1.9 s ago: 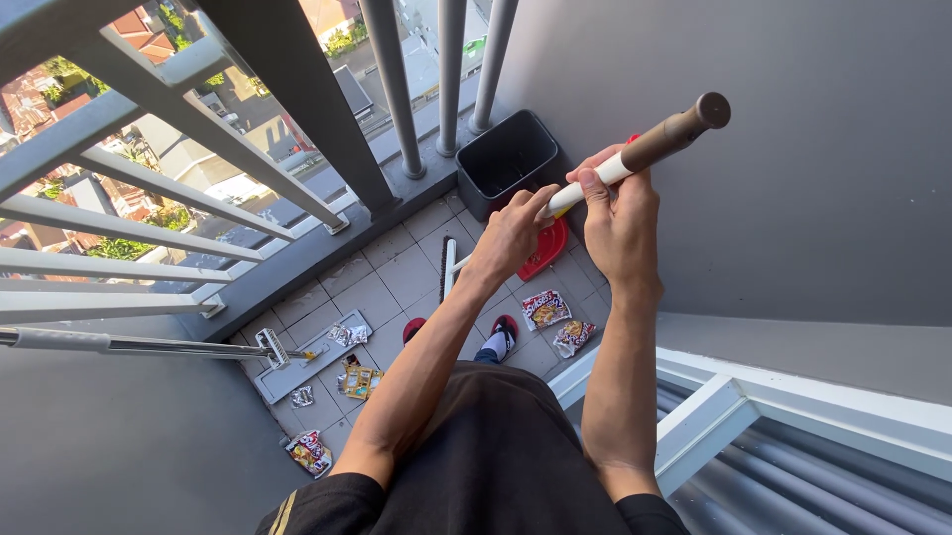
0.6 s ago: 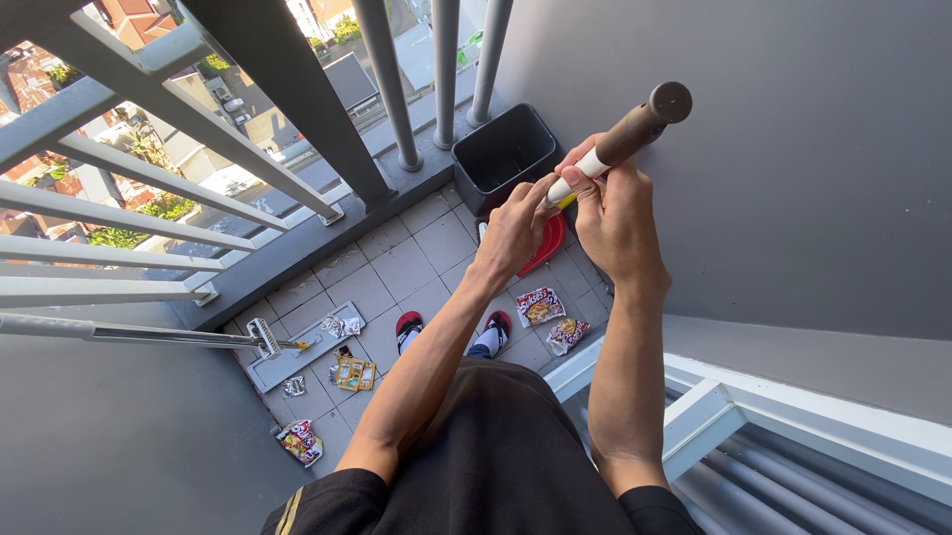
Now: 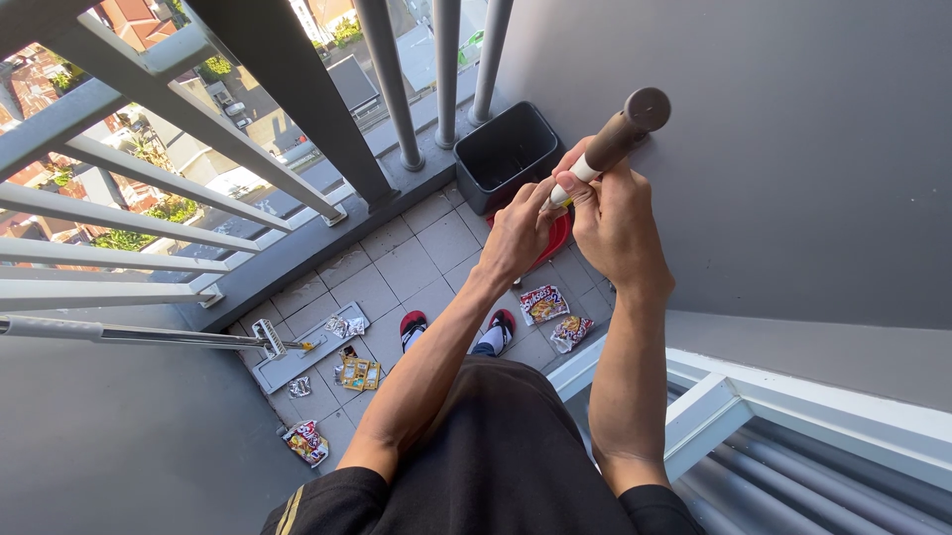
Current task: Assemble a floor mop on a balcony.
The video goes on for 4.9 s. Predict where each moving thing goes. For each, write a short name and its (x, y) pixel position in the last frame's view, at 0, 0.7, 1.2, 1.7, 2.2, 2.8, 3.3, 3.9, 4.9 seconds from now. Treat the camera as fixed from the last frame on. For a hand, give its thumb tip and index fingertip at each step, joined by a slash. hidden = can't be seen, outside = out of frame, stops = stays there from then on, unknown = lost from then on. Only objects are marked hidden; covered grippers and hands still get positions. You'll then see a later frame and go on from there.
white broom with brown grip: (568, 184) (569, 191) (564, 184) (570, 173) (575, 181) (559, 200) (547, 224) (553, 261) (651, 311)
left hand: (558, 210)/(563, 175) (556, 214)/(561, 175) (538, 208)/(549, 173) (545, 201)/(556, 164) (558, 204)/(568, 169) (550, 220)/(555, 184) (539, 242)/(549, 203) (542, 279)/(551, 246) (596, 329)/(637, 304)
right hand: (561, 168)/(566, 171) (563, 175)/(565, 177) (564, 165)/(567, 163) (571, 153)/(576, 151) (574, 163)/(576, 162) (551, 187)/(552, 192) (532, 210)/(550, 203) (535, 255)/(577, 239) (654, 310)/(702, 302)

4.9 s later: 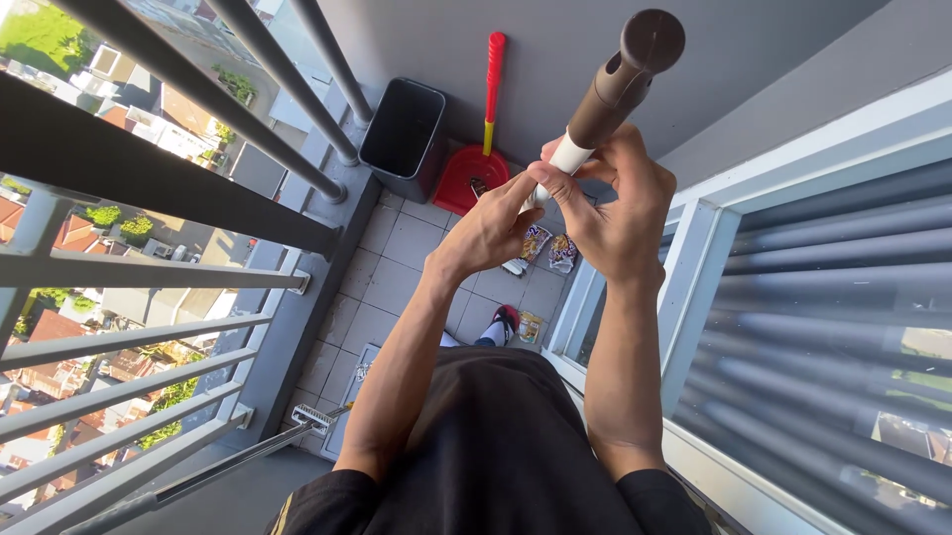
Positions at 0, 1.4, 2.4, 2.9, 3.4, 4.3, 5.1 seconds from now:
white broom with brown grip: (553, 171) (569, 183) (538, 189) (567, 185) (598, 173) (642, 128) (669, 111)
red and white snack wrapper: (533, 242) hidden hidden (465, 244) stops
left hand: (535, 220)/(551, 176) (552, 226)/(565, 191) (527, 228)/(531, 202) (554, 222)/(556, 194) (581, 210)/(582, 184) (619, 158)/(630, 130) (630, 154)/(651, 116)
right hand: (535, 163)/(570, 129) (552, 171)/(574, 162) (528, 170)/(547, 147) (565, 160)/(583, 137) (603, 145)/(621, 127) (655, 101)/(673, 87) (698, 67)/(711, 59)

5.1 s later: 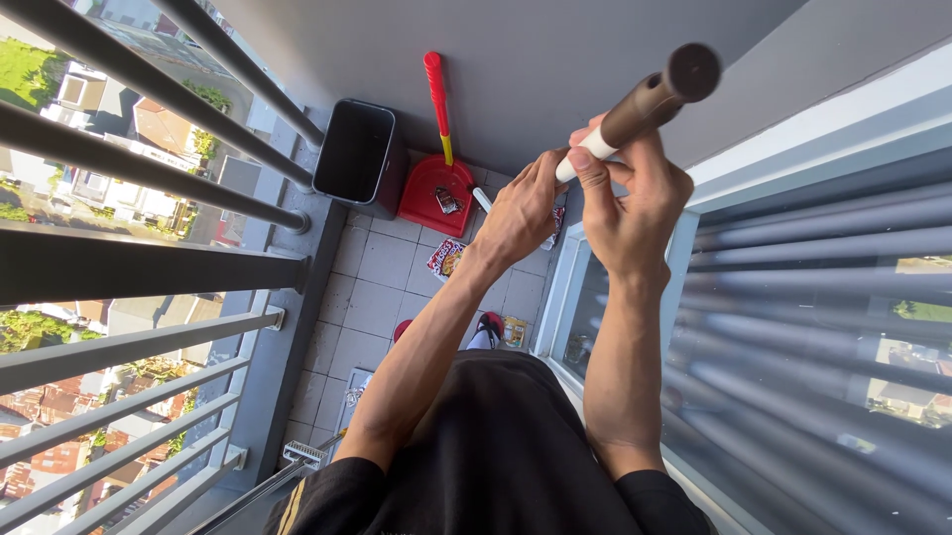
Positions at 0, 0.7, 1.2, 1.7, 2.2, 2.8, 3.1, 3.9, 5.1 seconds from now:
white broom with brown grip: (573, 163) (571, 164) (528, 156) (494, 171) (473, 209) (451, 252) (459, 259) (439, 246) (422, 225)
red and white snack wrapper: (553, 227) (553, 227) (540, 234) (501, 264) stops
left hand: (553, 196)/(565, 158) (554, 198)/(562, 168) (525, 185)/(528, 155) (495, 204)/(498, 163) (480, 238)/(475, 201) (467, 268)/(460, 244) (472, 273)/(469, 242) (450, 277)/(460, 241) (420, 241)/(407, 206)
right hand: (578, 138)/(592, 125) (570, 142)/(588, 126) (512, 144)/(528, 122) (469, 166)/(482, 137) (439, 211)/(451, 181) (407, 259)/(427, 226) (418, 268)/(441, 237) (393, 259)/(418, 237) (436, 261)/(434, 226)

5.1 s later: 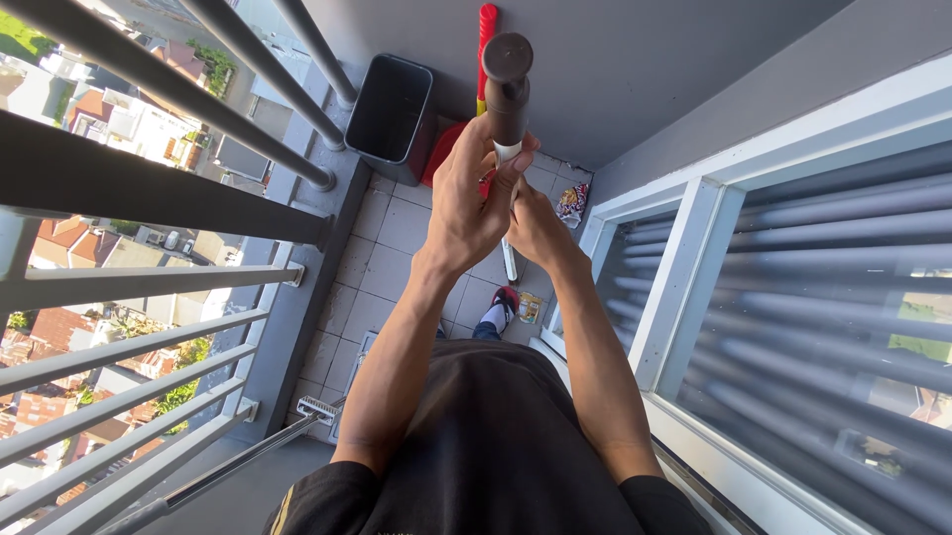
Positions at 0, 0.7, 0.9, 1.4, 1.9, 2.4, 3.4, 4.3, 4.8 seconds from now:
white broom with brown grip: (507, 158) (557, 158) (584, 156) (674, 145) (750, 139) (761, 139) (695, 143) (708, 139) (669, 142)
red and white snack wrapper: (571, 204) (571, 204) (571, 204) (620, 183) (671, 161) (684, 161) hidden hidden hidden
left hand: (530, 158)/(521, 121) (589, 143)/(584, 96) (620, 143)/(622, 96) (744, 140)/(756, 101) (836, 136)/(854, 94) (842, 136)/(864, 98) (765, 135)/(769, 96) (779, 137)/(799, 82) (730, 138)/(732, 110)
right hand: (502, 205)/(502, 170) (544, 193)/(565, 160) (566, 195)/(580, 160) (621, 194)/(635, 169) (671, 185)/(698, 154) (685, 175)/(698, 161) (628, 186)/(635, 172) (630, 184)/(641, 178) (625, 175)/(630, 170)

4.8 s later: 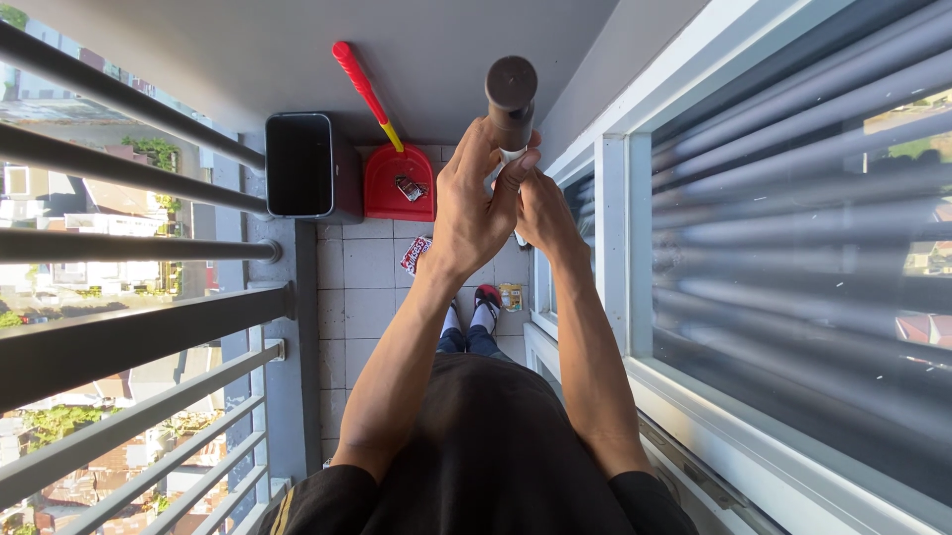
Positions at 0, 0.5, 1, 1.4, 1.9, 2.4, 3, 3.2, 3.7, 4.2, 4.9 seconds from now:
white broom with brown grip: (510, 155) (454, 169) (414, 208) (388, 227) (345, 259) (331, 286) (326, 304) (329, 304) (340, 291) (339, 287) (319, 268)
red and white snack wrapper: hidden (448, 198) hidden hidden hidden (339, 299) hidden hidden hidden hidden hidden
left hand: (536, 155)/(527, 128) (469, 171)/(453, 142) (424, 210)/(399, 185) (393, 236)/(361, 212) (336, 284)/(305, 262) (317, 319)/(290, 296) (302, 345)/(274, 304) (309, 346)/(268, 303) (331, 336)/(286, 293) (330, 336)/(288, 293) (297, 314)/(239, 276)
right hand: (500, 184)/(504, 176) (470, 192)/(473, 194) (437, 218)/(436, 218) (413, 243)/(409, 238) (389, 265)/(389, 264) (375, 282)/(382, 286) (365, 306)/(363, 295) (360, 305)/(354, 285) (367, 308)/(365, 290) (359, 306)/(361, 283) (341, 301)/(345, 273)

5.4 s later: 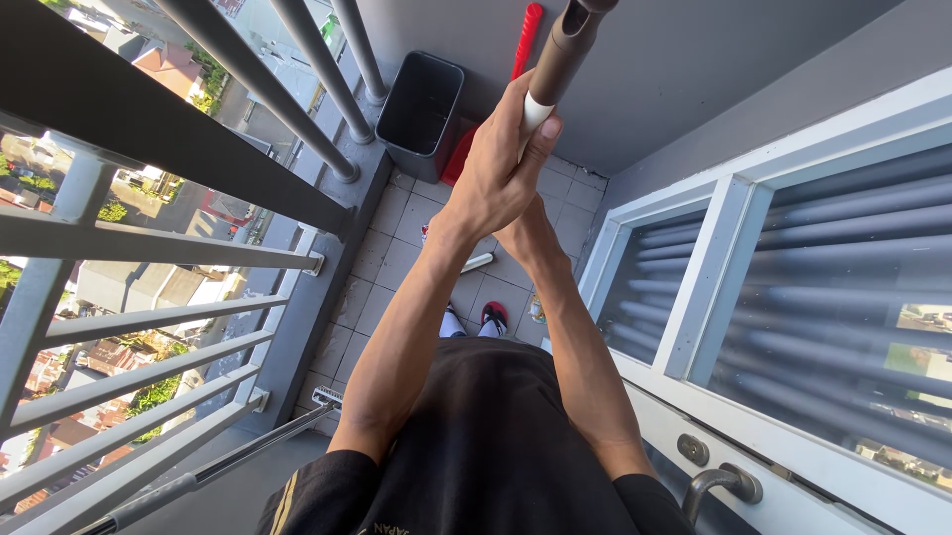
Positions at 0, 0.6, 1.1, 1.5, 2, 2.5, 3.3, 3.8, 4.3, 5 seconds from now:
white broom with brown grip: (531, 125) (501, 118) (508, 86) (534, 68) (548, 69) (518, 77) (525, 72) (506, 76) stops
red and white snack wrapper: (425, 230) (425, 230) (425, 230) (425, 230) (425, 230) (425, 230) (425, 230) (425, 230) (425, 230) (463, 153)
red and white snack wrapper: hidden hidden (477, 192) (502, 170) (515, 166) hidden hidden hidden (489, 163) (490, 159)
left hand: (560, 127)/(552, 72) (531, 108)/(522, 105) (541, 68)/(533, 71) (581, 43)/(566, 48) (603, 43)/(584, 45) (563, 45)/(551, 47) (562, 45)/(549, 54) (523, 28)/outside outside outside
right hand: (480, 206)/(494, 178) (468, 186)/(477, 157) (476, 155)/(484, 131) (495, 136)/(503, 109) (509, 130)/(518, 107) (492, 119)/(506, 84) (487, 150)/(494, 133) (483, 148)/(492, 122) (478, 109)/(487, 101) (490, 96)/(499, 85)

